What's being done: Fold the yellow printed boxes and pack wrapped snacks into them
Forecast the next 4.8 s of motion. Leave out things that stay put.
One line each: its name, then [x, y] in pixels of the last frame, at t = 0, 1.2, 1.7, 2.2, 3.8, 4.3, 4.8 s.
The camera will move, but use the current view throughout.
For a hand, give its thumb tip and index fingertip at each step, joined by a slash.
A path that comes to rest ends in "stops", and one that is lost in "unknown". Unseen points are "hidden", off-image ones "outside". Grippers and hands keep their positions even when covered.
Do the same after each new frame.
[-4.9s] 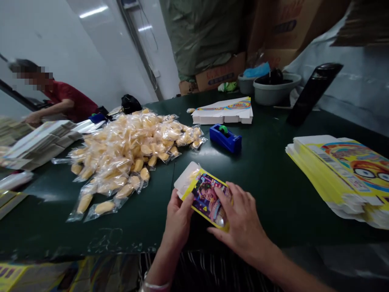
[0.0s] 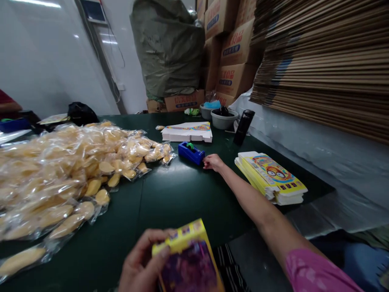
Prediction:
yellow printed box: [187, 261] [166, 219] [169, 224] [148, 258] hidden hidden hidden
left hand: [168, 242]/[166, 236] [182, 239]/[188, 229] [164, 247]/[152, 231] [145, 218]/[137, 205] unknown
right hand: [202, 153]/[201, 156] [189, 224]/[188, 236] [169, 230]/[179, 232] [158, 235]/[154, 219] unknown

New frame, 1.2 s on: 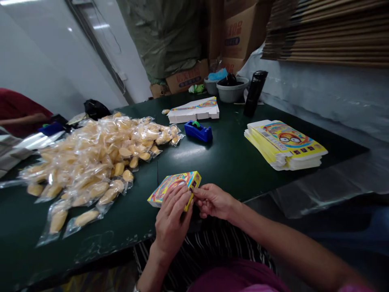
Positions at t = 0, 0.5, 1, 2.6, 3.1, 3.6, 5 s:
yellow printed box: [174, 187] [176, 189] [163, 214] outside hidden hidden hidden
yellow printed box: [286, 138] [286, 138] [286, 138] [286, 138] [286, 138] [279, 140] [204, 182]
left hand: [190, 201]/[193, 193] [171, 204]/[160, 192] [155, 186]/[149, 178] outside unknown
right hand: [193, 189]/[196, 199] [178, 194]/[188, 197] [168, 197]/[164, 187] unknown

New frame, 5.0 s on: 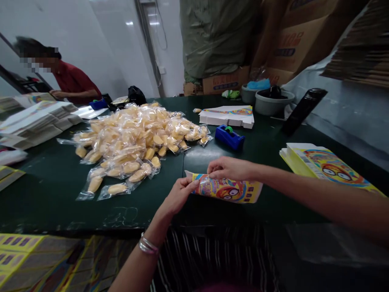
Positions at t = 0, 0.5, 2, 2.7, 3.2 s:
yellow printed box: [226, 188] [225, 193] [232, 286] [238, 291] outside
left hand: [201, 180]/[206, 184] [200, 173]/[198, 174] [209, 228]/[210, 234] [221, 224]/[225, 231] [215, 246]/[211, 230]
right hand: [209, 176]/[209, 180] [214, 178]/[214, 176] [239, 222]/[240, 227] [245, 224]/[252, 228] [251, 245]/[245, 232]

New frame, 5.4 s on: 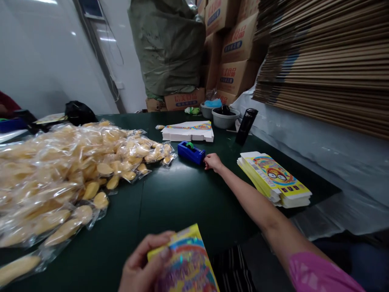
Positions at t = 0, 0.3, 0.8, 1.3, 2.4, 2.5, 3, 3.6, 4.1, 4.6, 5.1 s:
yellow printed box: hidden [158, 218] [146, 210] [158, 252] [202, 202] [202, 205] [206, 213] stops
wrapped yellow snack: hidden hidden hidden hidden [156, 199] [157, 200] [177, 212] [181, 216] [181, 216] hidden hidden
wrapped yellow snack: hidden hidden hidden hidden [150, 195] [150, 195] [150, 195] [165, 204] [174, 211] [185, 206] [183, 207]
right hand: [202, 152]/[202, 155] [204, 165]/[209, 173] [170, 219]/[172, 232] [198, 220]/[199, 214] [213, 228]/[205, 193] [219, 228]/[205, 195] [223, 230]/[204, 200] stops

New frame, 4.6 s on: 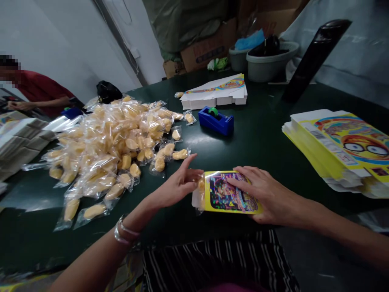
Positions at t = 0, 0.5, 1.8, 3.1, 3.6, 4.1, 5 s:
yellow printed box: [230, 193] [227, 192] [219, 194] outside outside outside outside
left hand: [197, 183]/[196, 155] [197, 194]/[209, 184] [210, 188]/[217, 186] [192, 272]/[190, 272] [210, 280]/[205, 278] [205, 270]/[203, 281] [202, 291]/[210, 284]
right hand: [249, 207]/[226, 179] [248, 208]/[224, 179] [238, 206]/[219, 182] [232, 259]/[232, 250] [238, 282]/[239, 277] [229, 264]/[231, 274] [239, 288]/outside

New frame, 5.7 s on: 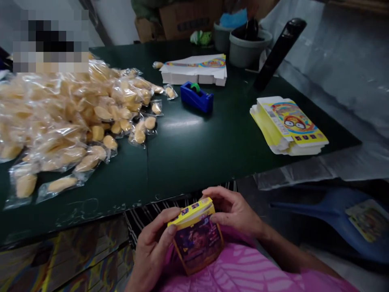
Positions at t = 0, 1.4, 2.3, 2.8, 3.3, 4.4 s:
yellow printed box: [196, 236] [195, 241] hidden hidden hidden [142, 159]
left hand: [174, 220]/[179, 211] [177, 227]/[191, 217] unknown
right hand: [210, 219]/[204, 192] [207, 218]/[205, 216] [205, 79]/[206, 84] [207, 89]/[206, 92] [207, 93]/[206, 97] [145, 152]/[158, 152]

